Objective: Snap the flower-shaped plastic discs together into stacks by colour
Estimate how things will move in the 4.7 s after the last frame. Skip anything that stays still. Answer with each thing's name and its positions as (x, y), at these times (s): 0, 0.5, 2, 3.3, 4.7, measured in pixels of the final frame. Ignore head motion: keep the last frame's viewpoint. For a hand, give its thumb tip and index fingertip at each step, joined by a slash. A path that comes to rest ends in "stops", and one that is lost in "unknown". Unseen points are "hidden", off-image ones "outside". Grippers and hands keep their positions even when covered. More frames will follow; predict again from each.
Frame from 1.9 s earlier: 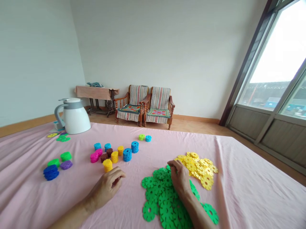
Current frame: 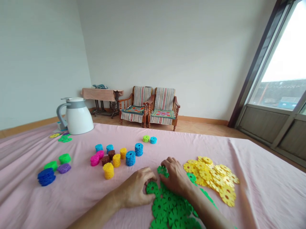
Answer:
green flower-shaped disc: (152, 188) (152, 172) hidden (161, 171) (161, 171)
left hand: (152, 198)/(158, 187) (152, 178)/(156, 169) (171, 188)/(172, 176) (150, 201)/(157, 185) (172, 185)/(173, 175)
right hand: (162, 175)/(161, 169) (184, 158)/(182, 159) (182, 161)/(180, 162) stops

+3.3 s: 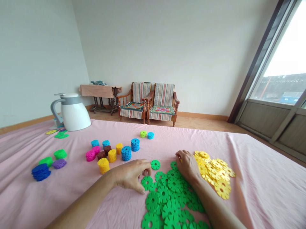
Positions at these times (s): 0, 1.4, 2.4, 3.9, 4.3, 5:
green flower-shaped disc: (147, 183) hidden (155, 160) (156, 161) (156, 161) hidden
green flower-shaped disc: hidden hidden (156, 189) hidden (159, 177) (156, 164)
left hand: (144, 195)/(151, 179) (166, 180)/(167, 170) (156, 165)/(156, 156) (167, 192)/(169, 180) (162, 182)/(167, 178) (157, 173)/(156, 161)
right hand: (179, 157)/(176, 158) (178, 157)/(176, 158) (179, 155)/(176, 157) (178, 156)/(176, 157) (177, 157)/(174, 161) (175, 175)/(173, 170)

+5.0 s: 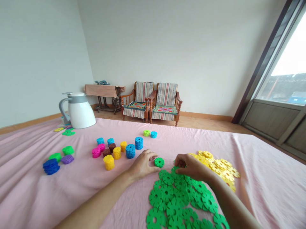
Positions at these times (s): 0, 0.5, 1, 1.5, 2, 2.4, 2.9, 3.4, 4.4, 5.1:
green flower-shaped disc: (175, 171) (159, 162) (160, 162) (159, 162) (159, 162) hidden hidden hidden hidden hidden
green flower-shaped disc: (177, 164) (177, 164) (177, 164) (177, 164) (178, 162) (160, 161) (160, 162) (160, 162) hidden hidden
green flower-shaped disc: hidden hidden hidden (177, 172) (177, 172) (177, 172) (177, 172) (174, 167) (159, 162) (160, 161)
left hand: (161, 171)/(160, 159) (161, 171)/(160, 162) (158, 169)/(156, 164) (159, 170)/(157, 159) (162, 171)/(161, 160) (162, 170)/(160, 161) (162, 172)/(160, 158) (161, 170)/(160, 160) (158, 170)/(153, 166) (162, 170)/(158, 155)
right hand: (179, 173)/(176, 169) (165, 159)/(165, 159) (171, 163)/(166, 164) (181, 157)/(175, 155) (181, 163)/(180, 161) (165, 157)/(166, 159) (179, 170)/(178, 167) (174, 165)/(176, 164) (170, 163)/(165, 164) (172, 182)/(172, 176)

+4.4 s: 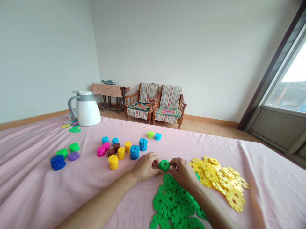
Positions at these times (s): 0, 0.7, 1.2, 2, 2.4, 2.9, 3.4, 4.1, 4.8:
green flower-shaped disc: (173, 184) (174, 182) (165, 164) (165, 165) hidden hidden hidden hidden hidden
green flower-shaped disc: (168, 179) (168, 179) (168, 179) (168, 179) (167, 161) (165, 164) (164, 164) (163, 164) hidden
green flower-shaped disc: (159, 203) (159, 203) (159, 203) (159, 203) (159, 203) (159, 203) (159, 203) (157, 201) (164, 162)
left hand: (162, 173)/(157, 169) (166, 174)/(163, 158) (165, 172)/(164, 163) (163, 172)/(163, 165) (163, 172)/(161, 165) (162, 173)/(158, 168) (164, 171)/(158, 168) (159, 154)/(156, 165) (163, 172)/(163, 163)
right hand: (174, 167)/(169, 167) (176, 187)/(176, 181) (168, 162)/(170, 163) (171, 182)/(174, 178) (170, 160)/(173, 162) (177, 168)/(172, 168) (173, 170)/(170, 170) (164, 214)/(158, 196) (167, 161)/(167, 168)

